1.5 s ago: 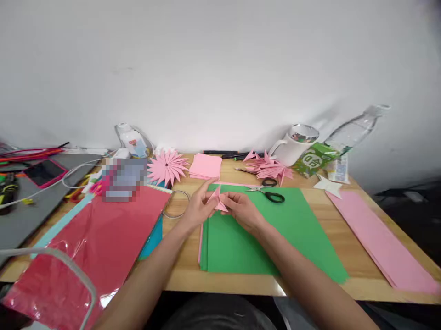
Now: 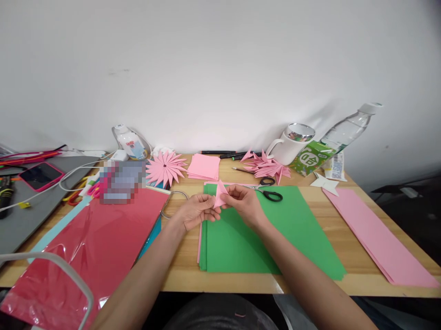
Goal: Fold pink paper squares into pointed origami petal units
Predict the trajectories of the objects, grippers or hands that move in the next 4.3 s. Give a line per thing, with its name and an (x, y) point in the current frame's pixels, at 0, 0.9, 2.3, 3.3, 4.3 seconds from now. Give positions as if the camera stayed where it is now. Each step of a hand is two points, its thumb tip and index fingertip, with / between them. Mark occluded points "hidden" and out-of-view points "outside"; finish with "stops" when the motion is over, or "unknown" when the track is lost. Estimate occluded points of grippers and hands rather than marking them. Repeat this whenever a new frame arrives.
left hand: (220, 200)/(217, 207) (221, 199)/(220, 203) (224, 197)/(220, 199) stops
right hand: (220, 197)/(223, 196) (222, 196)/(226, 197) (223, 193)/(219, 192) (221, 195)/(219, 191) (221, 194)/(223, 187)

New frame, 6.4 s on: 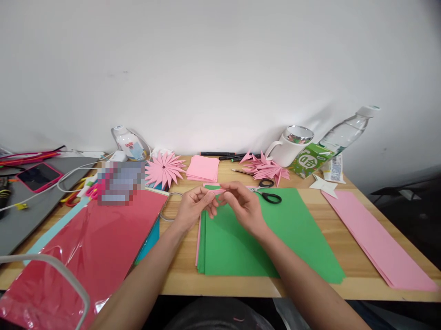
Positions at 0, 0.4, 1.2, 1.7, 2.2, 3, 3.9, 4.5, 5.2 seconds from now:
folded pink origami petal: (216, 192) (219, 194) (218, 195) (214, 196) (216, 195) (224, 194) (226, 195) (225, 190) (221, 191)
left hand: (216, 194)/(214, 199) (220, 198)/(216, 197) (218, 197)/(214, 200) (220, 200)/(217, 194) (219, 196)/(216, 197) (219, 197)/(215, 208) (222, 203)/(220, 212) (220, 204)/(227, 200) (219, 199)/(219, 194)
right hand: (224, 195)/(220, 190) (221, 198)/(219, 193) (221, 197)/(219, 199) (223, 196)/(222, 195) (224, 193)/(222, 192) (220, 198)/(220, 190) (219, 204)/(220, 196) (219, 198)/(224, 183) (220, 196)/(221, 183)

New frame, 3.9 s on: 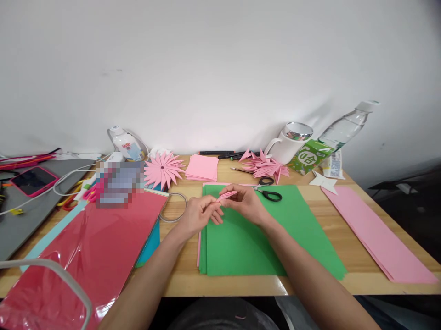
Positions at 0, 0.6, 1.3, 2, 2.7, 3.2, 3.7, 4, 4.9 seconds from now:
left hand: (223, 203)/(221, 212) (221, 204)/(227, 200) (219, 199)/(219, 194) (218, 197)/(217, 195) (218, 197)/(217, 196) (221, 202)/(218, 194) (221, 203)/(217, 197) (221, 204)/(216, 198) (222, 206)/(219, 209)
right hand: (219, 204)/(221, 196) (219, 198)/(224, 182) (220, 196)/(221, 182) (222, 194)/(221, 185) (221, 198)/(223, 194) (219, 199)/(225, 196) (218, 206)/(225, 196) (219, 205)/(226, 194) (220, 203)/(225, 193)

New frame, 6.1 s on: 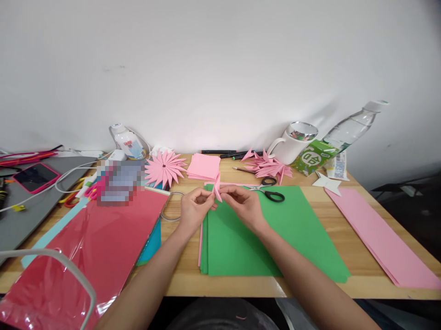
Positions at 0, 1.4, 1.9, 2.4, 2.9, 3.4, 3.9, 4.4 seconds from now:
folded pink origami petal: (216, 190) (227, 193) (223, 196) (223, 195) (221, 196) (223, 196) (223, 194) (262, 171)
left hand: (218, 196)/(215, 199) (228, 202)/(224, 199) (226, 201)/(224, 201) (224, 198)/(225, 198) (226, 197)/(219, 205) (226, 199)/(221, 205) (225, 198)/(221, 200) (218, 192)/(216, 191)
right hand: (221, 195)/(219, 195) (222, 198)/(225, 197) (223, 195)/(229, 197) (224, 193)/(226, 193) (224, 190)/(224, 197) (222, 196)/(225, 191) (222, 195)/(222, 194) (260, 181)/(252, 180)

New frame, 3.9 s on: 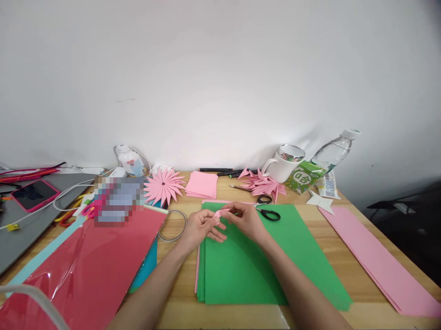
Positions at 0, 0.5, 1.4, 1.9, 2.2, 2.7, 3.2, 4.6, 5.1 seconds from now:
folded pink origami petal: (222, 214) (259, 190) (237, 202) (220, 224) (259, 192) (255, 186) stops
small pink paper sheet: (202, 183) (202, 183) (202, 183) (202, 183) (202, 183) (202, 183) (202, 183) (214, 204) (210, 209)
left hand: (224, 217)/(220, 219) (216, 211)/(215, 209) (222, 217)/(219, 209) (227, 227)/(214, 202) (219, 213)/(210, 198) (211, 210)/(212, 208) (211, 218)/(212, 210) (211, 222)/(211, 218) unknown
right hand: (221, 214)/(221, 214) (257, 200)/(250, 198) (238, 199)/(239, 193) (217, 215)/(219, 219) (261, 187)/(257, 191) (228, 206)/(225, 206) (221, 211)/(209, 202) (220, 209)/(222, 202) (217, 212)/(218, 204)

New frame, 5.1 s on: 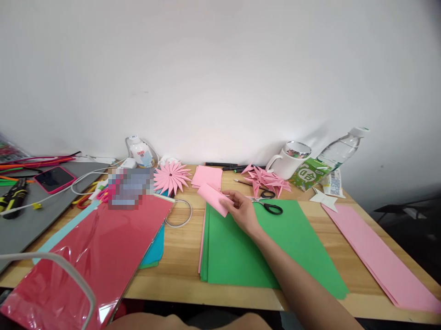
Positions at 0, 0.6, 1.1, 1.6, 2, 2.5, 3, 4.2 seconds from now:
right hand: (221, 201)/(222, 194) (227, 196)/(226, 193) (254, 189)/(250, 190) (237, 197)/(236, 191) (228, 202)/(231, 202) (229, 199)/(235, 203) stops

